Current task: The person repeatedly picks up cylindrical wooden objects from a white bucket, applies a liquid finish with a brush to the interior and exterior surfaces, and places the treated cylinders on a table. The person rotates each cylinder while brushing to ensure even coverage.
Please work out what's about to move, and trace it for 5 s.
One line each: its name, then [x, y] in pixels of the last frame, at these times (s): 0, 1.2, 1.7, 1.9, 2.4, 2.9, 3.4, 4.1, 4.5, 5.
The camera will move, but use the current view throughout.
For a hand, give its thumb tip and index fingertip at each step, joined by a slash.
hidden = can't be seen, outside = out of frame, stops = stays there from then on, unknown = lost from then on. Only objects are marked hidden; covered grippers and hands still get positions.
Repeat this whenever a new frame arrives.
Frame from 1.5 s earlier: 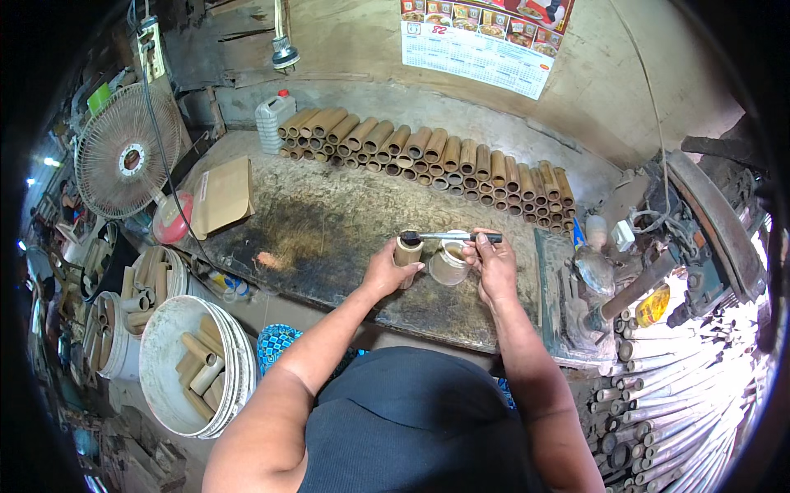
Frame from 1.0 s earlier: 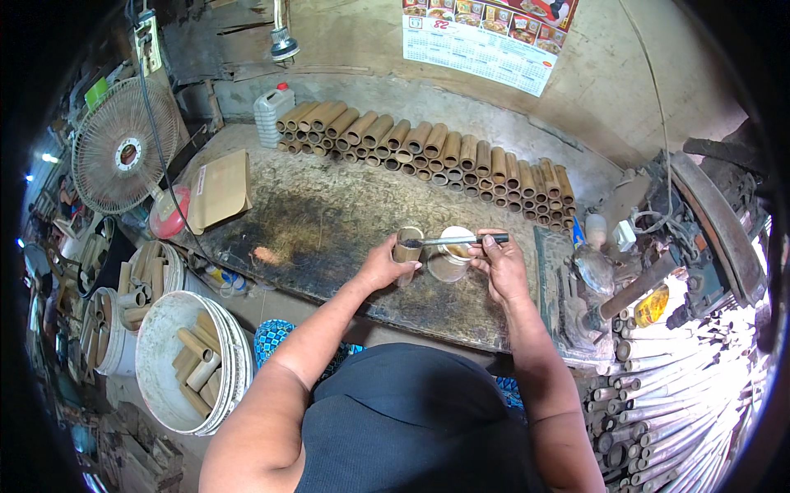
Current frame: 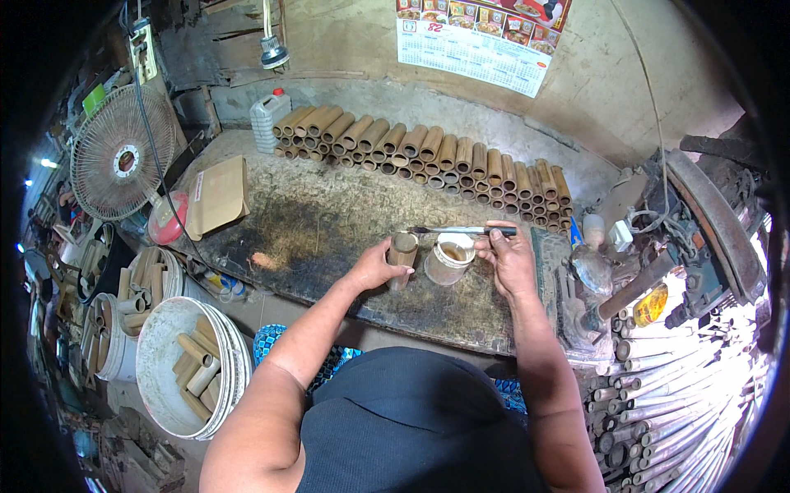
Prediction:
long-handled paintbrush: [463, 230] [460, 234] [468, 247] [467, 256] [455, 259] [486, 250] [489, 248] [457, 284] [452, 277] [447, 285]
bamboo cylinder: [401, 255] [400, 256] [401, 255] [401, 255] [402, 256] [407, 263] [409, 266] [400, 263] [409, 266] [412, 267]
right hand: [492, 229]/[488, 222] [485, 234]/[481, 228] [493, 249]/[490, 242] [492, 259]/[489, 251] [482, 262]/[479, 255] [498, 255]/[500, 244] [502, 252]/[505, 243] [474, 293]/[476, 279] [467, 283]/[468, 274] [453, 300]/[453, 283]

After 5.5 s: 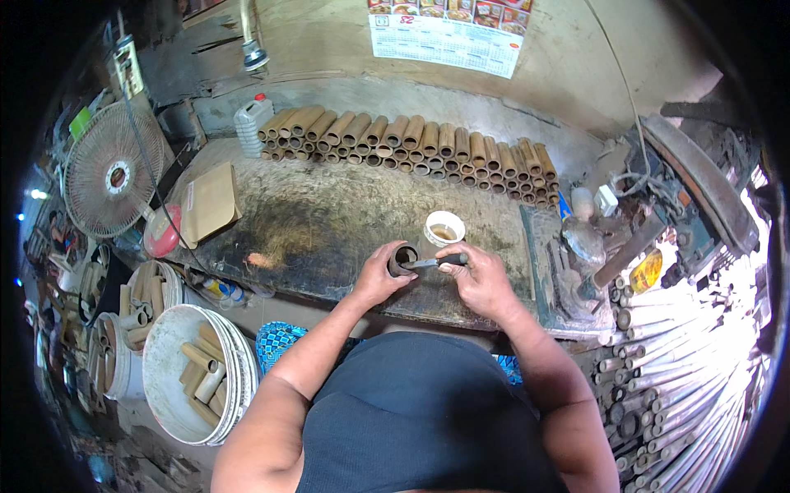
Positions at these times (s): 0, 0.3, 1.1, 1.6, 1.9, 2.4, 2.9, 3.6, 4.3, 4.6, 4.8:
long-handled paintbrush: [433, 261] [440, 252] [442, 269] [447, 275] [446, 279] [447, 276] [423, 272] [425, 276] [432, 291] stops
bamboo cylinder: [401, 261] [400, 260] [410, 267] [416, 271] [413, 271] [409, 278] [387, 269] [398, 282] [412, 292] [419, 291] [420, 292]
left hand: [414, 277]/[403, 243] [413, 275]/[401, 241] [412, 281]/[412, 249] [415, 285]/[420, 253] [418, 286]/[423, 258] [421, 289]/[407, 262] [408, 280]/[388, 255] [417, 293]/[395, 263] [424, 301]/[410, 270] [431, 302]/[420, 270] [432, 302]/[425, 272]
right hand: [444, 265]/[442, 254] [445, 257]/[443, 245] [459, 277]/[447, 261] [464, 285]/[452, 266] [459, 285]/[449, 271] [462, 268]/[459, 266] [429, 281]/[430, 267] [428, 284]/[431, 272] [441, 301]/[433, 288] stops

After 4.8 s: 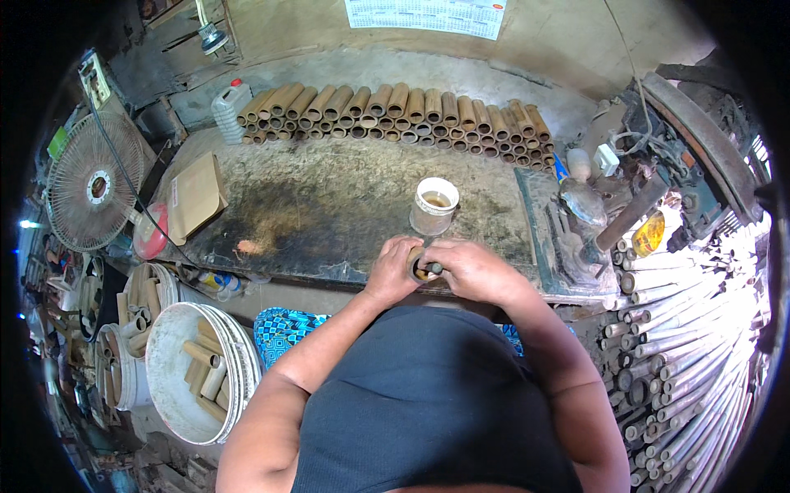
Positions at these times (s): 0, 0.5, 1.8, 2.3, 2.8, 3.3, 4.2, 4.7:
long-handled paintbrush: [431, 267] [439, 257] [426, 246] [426, 240] [412, 243] [437, 227] [479, 201] [465, 195]
bamboo cylinder: [416, 264] [423, 256] [415, 244] [404, 246] [393, 247] [386, 251] [399, 240] [369, 234]
left hand: [429, 274]/[420, 242] [430, 270]/[421, 238] [427, 262]/[409, 233] [418, 263]/[403, 234] [412, 263]/[394, 232] [408, 271]/[393, 236] [412, 261]/[397, 234] [372, 223]/[369, 221]
right hand: [442, 276]/[427, 263] [448, 268]/[436, 253] [435, 258]/[434, 242] [434, 256]/[428, 237] [425, 260]/[412, 242] [420, 266]/[404, 254] [495, 210]/[498, 200] [473, 197]/[478, 190]

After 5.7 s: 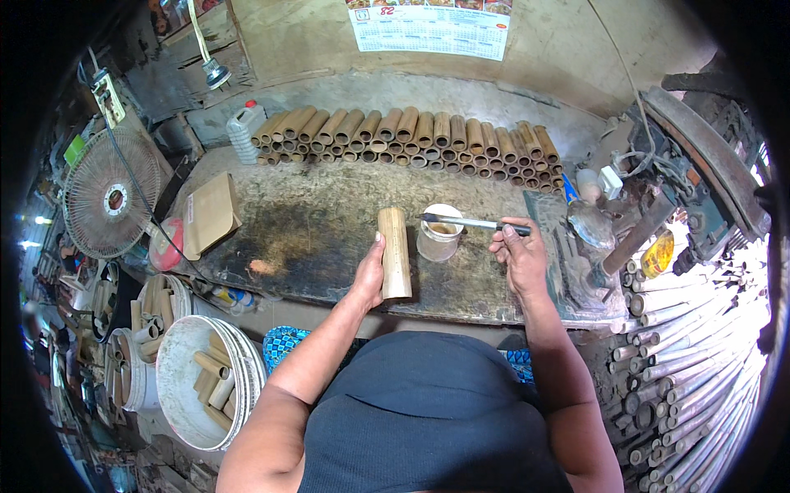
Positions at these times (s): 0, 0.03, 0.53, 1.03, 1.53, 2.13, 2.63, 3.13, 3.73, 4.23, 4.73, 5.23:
long-handled paintbrush: [474, 223] [473, 224] [456, 227] [454, 237] [456, 253] [457, 261] [482, 242] [482, 240] [474, 240] [457, 246] [456, 247] [454, 266]
bamboo cylinder: [395, 253] [395, 253] [399, 252] [398, 250] [396, 249] [395, 250] [390, 258] [395, 262] [393, 271] [400, 267] stops
left hand: [376, 234]/[402, 247] [378, 233]/[404, 247] [381, 233]/[408, 246] [379, 232]/[408, 245] [378, 230]/[404, 241] [374, 229]/[402, 240] [384, 241]/[399, 243] [387, 248]/[408, 252] [376, 248]/[401, 254] [384, 245]/[412, 256] stops
right hand: [505, 228]/[503, 220] [504, 228]/[501, 220] [489, 227]/[487, 218] [487, 235]/[485, 228] [489, 251]/[487, 242] [491, 255]/[488, 248] [516, 244]/[512, 235] [515, 243]/[512, 235] [506, 242]/[504, 233] [485, 244]/[484, 236] [482, 248]/[482, 239] [480, 265]/[480, 256]

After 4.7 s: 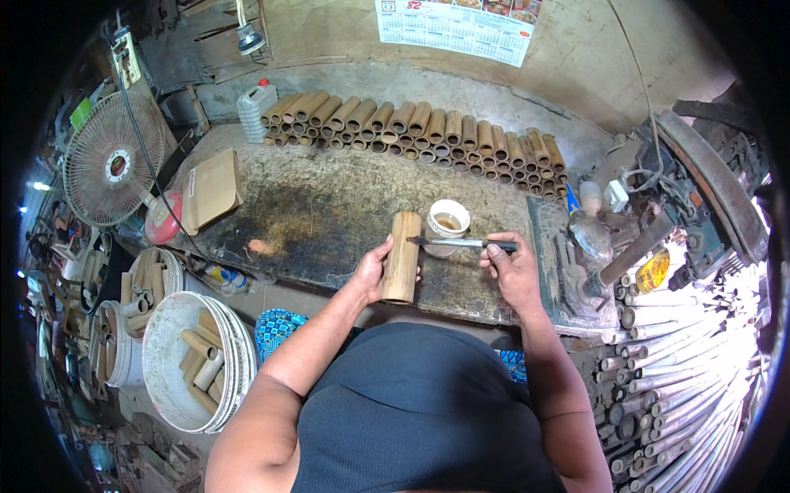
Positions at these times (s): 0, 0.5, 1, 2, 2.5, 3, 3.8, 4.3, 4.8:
long-handled paintbrush: [463, 243] [460, 261] [461, 259] [465, 238] [461, 242] [456, 263] [518, 257] [502, 271] [498, 276]
bamboo cylinder: [402, 258] [401, 256] [402, 256] [405, 261] [404, 259] [401, 254] [410, 201] [510, 156] [526, 144]
left hand: [388, 233]/[413, 248] [386, 232]/[412, 248] [388, 237]/[413, 248] [399, 243]/[405, 244] [397, 243]/[404, 245] [395, 238]/[403, 238] [407, 183]/[412, 193] [520, 148]/[497, 140] [526, 160]/[520, 152]
right hand: [489, 246]/[489, 237] [486, 262]/[485, 253] [489, 261]/[488, 251] [490, 246]/[489, 237] [487, 248]/[486, 239] [484, 261]/[483, 255] [522, 275]/[528, 265] [499, 313]/[497, 293] [495, 321]/[498, 294]

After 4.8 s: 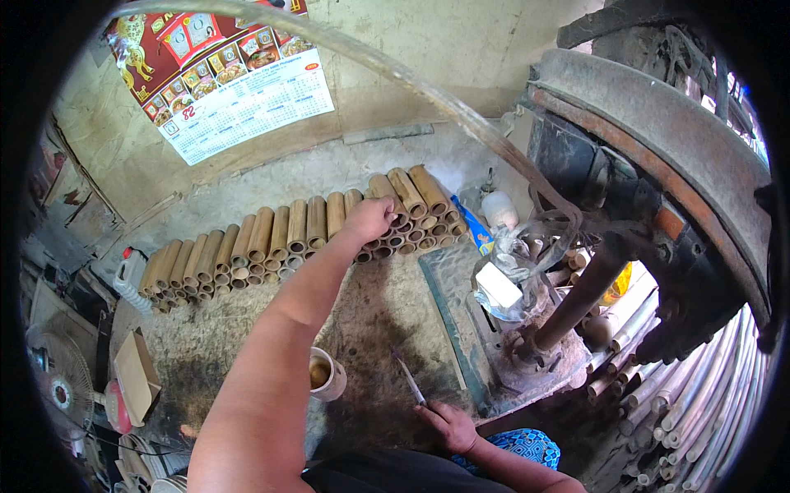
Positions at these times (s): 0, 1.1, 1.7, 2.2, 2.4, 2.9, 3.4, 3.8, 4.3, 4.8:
long-handled paintbrush: [411, 382] [433, 361] [427, 359] [348, 354] [346, 349] [354, 351] [315, 385] [308, 392] [306, 394] [315, 372]
bamboo cylinder: [386, 198] [371, 209] stops
bamboo cylinder: hidden hidden hidden outside outside [257, 419] [291, 400] stops
left hand: [395, 218]/[385, 211] outside outside outside outside [277, 429]/[254, 404] [307, 411]/[282, 383] stops
right hand: [428, 431]/[417, 407] [441, 383]/[435, 368] [440, 385]/[436, 370] [358, 347]/[365, 339] [356, 346]/[360, 336] [367, 351]/[372, 341] [342, 383]/[341, 371] [332, 385]/[329, 374] [331, 384]/[326, 373] [342, 362]/[337, 352]

